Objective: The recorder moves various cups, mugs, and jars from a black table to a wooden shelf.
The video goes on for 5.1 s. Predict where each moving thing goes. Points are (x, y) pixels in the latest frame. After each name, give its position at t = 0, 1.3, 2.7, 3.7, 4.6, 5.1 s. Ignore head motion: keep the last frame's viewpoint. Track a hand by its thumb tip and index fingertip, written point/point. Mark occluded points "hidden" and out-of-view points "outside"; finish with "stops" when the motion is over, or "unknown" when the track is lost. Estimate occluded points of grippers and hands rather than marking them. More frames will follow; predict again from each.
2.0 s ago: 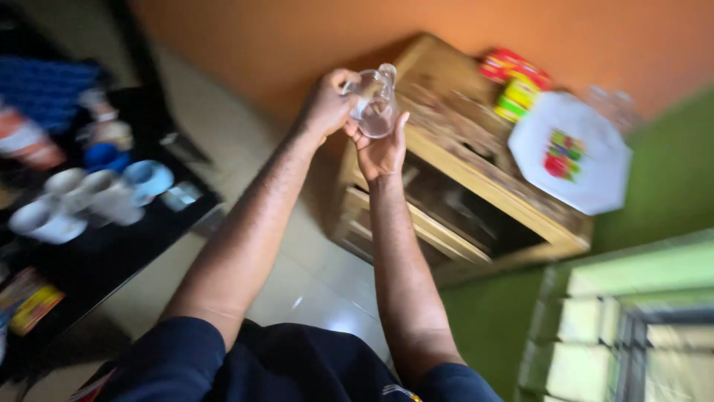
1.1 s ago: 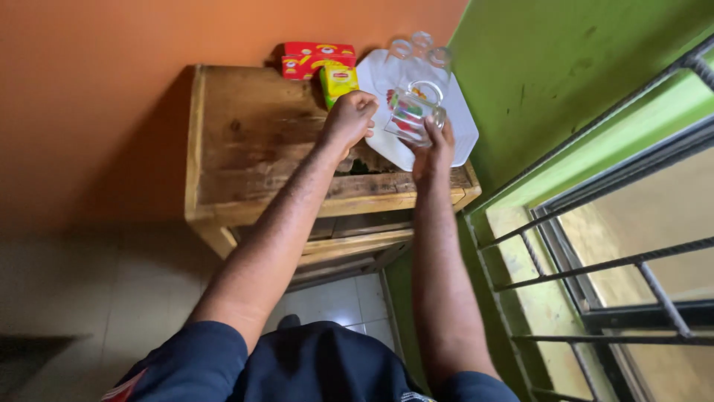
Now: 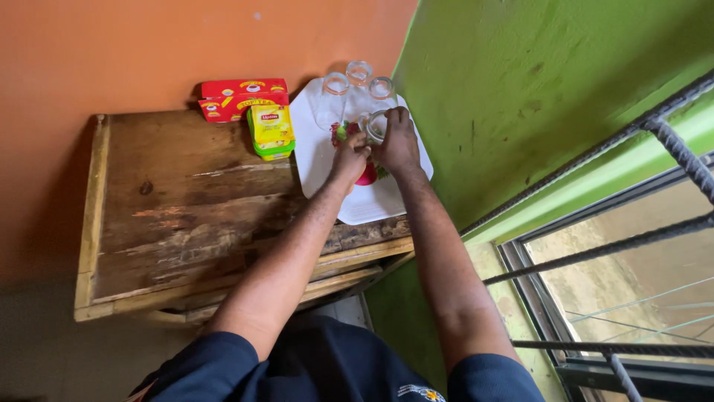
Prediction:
left hand: (370, 148)/(369, 132) (361, 154)/(362, 139) outside outside outside outside
right hand: (373, 148)/(386, 113) (376, 155)/(392, 122) outside outside outside outside

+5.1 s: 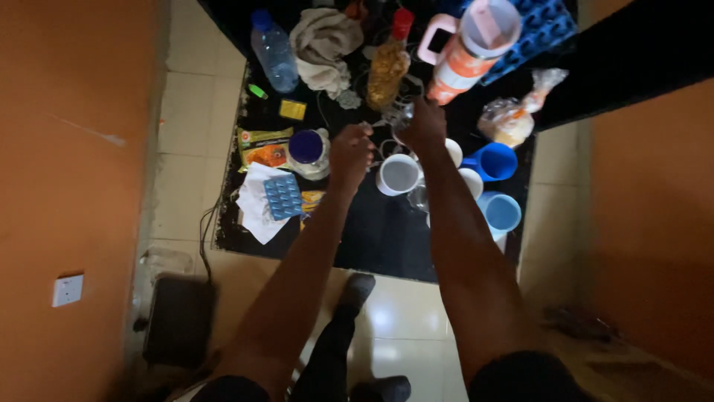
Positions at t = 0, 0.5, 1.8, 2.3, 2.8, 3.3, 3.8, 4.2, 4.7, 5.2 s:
clear glass mug: (400, 116) (563, 177) outside outside outside outside outside outside outside outside
left hand: (367, 139)/(372, 134) (500, 157)/(501, 150) outside outside outside outside outside outside outside outside
right hand: (397, 130)/(414, 102) (572, 210)/(636, 172) outside outside outside outside outside outside outside outside

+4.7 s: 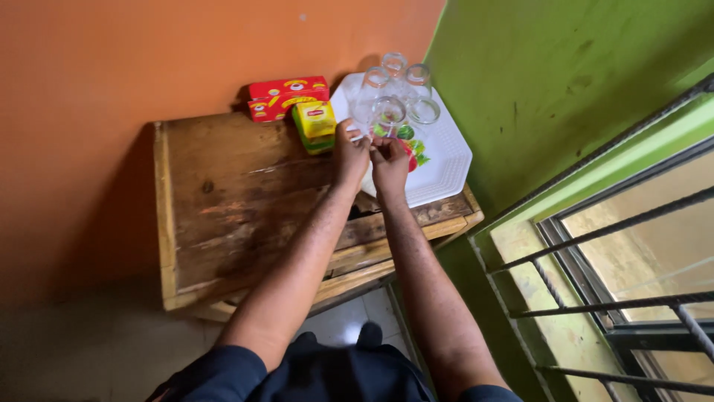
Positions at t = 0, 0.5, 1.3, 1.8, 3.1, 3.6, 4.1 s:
left hand: (368, 138)/(350, 118) (263, 194)/(265, 186) outside outside outside outside outside
right hand: (371, 147)/(373, 142) (279, 202)/(277, 200) outside outside outside outside outside

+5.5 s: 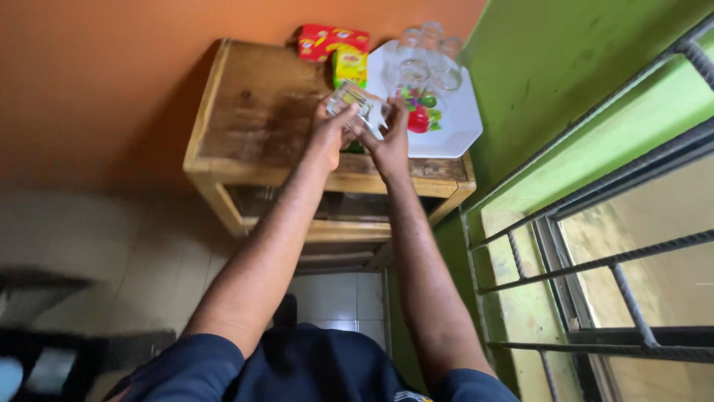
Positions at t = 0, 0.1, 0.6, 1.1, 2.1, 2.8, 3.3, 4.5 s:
clear drinking glass: (357, 109) (368, 103) (391, 90) (396, 76) (397, 61) (398, 57) stops
left hand: (355, 105)/(346, 94) (368, 103)/(352, 84) (393, 105)/(383, 62) (396, 96)/(390, 54) (394, 78)/(391, 41) (394, 75)/(384, 30) (364, 82)/(360, 70) outside
right hand: (354, 129)/(391, 97) (360, 124)/(394, 98) (376, 116)/(401, 102) (383, 108)/(402, 99) (378, 103)/(394, 95) (380, 105)/(396, 93) (376, 97)/(379, 93) outside

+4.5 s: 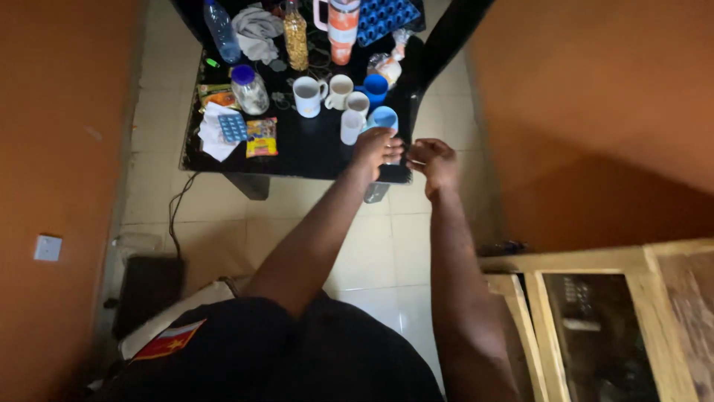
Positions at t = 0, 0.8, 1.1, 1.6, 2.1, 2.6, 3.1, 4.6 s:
light blue mug: (383, 121) (386, 130) (388, 138) (439, 140) (628, 286) outside outside outside
left hand: (393, 130)/(396, 131) (367, 154)/(370, 158) (360, 159)/(364, 163) (415, 123)/(431, 133) (623, 239)/(649, 272) outside outside outside
right hand: (419, 145)/(417, 141) (381, 146)/(384, 135) (381, 150)/(385, 147) (431, 153)/(440, 144) (617, 329)/(712, 346) outside outside outside

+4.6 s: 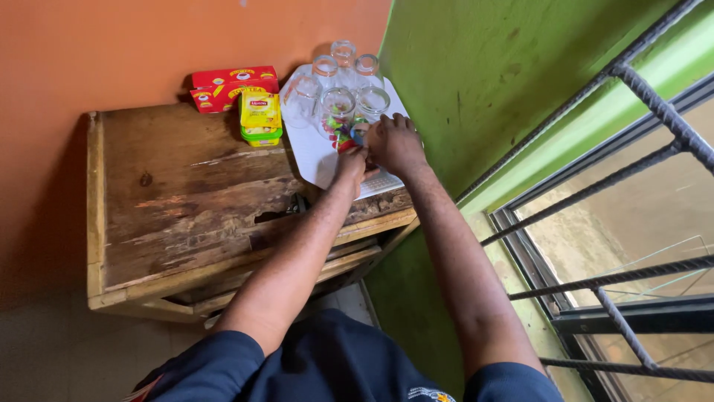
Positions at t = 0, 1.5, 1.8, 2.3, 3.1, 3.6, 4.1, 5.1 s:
light blue mug: (364, 135) (397, 136) stops
white mug with printed logo: outside outside outside outside outside outside outside (270, 262)
left hand: (367, 148)/(373, 147) (175, 266)/(181, 249) outside outside outside outside outside (265, 260)/(221, 251)
right hand: (370, 155)/(385, 114) (208, 270)/(203, 250) outside outside outside outside outside (312, 290)/(289, 250)

